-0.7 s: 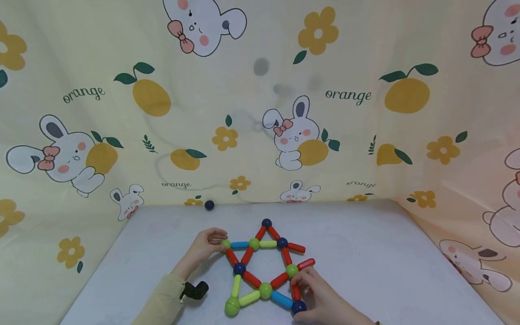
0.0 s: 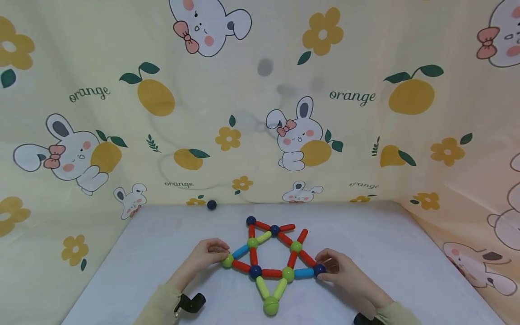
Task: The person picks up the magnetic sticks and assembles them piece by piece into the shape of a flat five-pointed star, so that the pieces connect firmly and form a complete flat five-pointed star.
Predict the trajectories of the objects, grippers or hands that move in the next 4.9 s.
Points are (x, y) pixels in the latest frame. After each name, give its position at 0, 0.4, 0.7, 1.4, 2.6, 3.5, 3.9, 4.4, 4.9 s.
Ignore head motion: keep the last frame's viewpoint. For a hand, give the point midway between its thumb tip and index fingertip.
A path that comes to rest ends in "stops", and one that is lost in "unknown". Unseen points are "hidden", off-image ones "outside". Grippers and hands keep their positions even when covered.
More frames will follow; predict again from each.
multicolored magnetic stick star: (274, 255) (276, 254) (278, 255) (279, 255) (280, 251) (286, 259) stops
left hand: (234, 250) (246, 270) (249, 274) (250, 267) (240, 242) (258, 283) (245, 255) (214, 203) (217, 203)
right hand: (319, 267) (325, 244) (326, 244) (307, 277) (321, 260) (328, 242) stops

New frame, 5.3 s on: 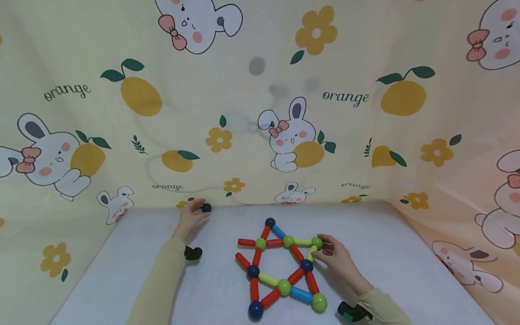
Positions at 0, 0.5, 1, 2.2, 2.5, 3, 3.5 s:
dark blue magnetic ball: (206, 208) (217, 216) (221, 223) (233, 249) stops
left hand: (212, 206) (224, 215) (228, 221) (239, 242) (241, 236) (240, 238) (238, 241)

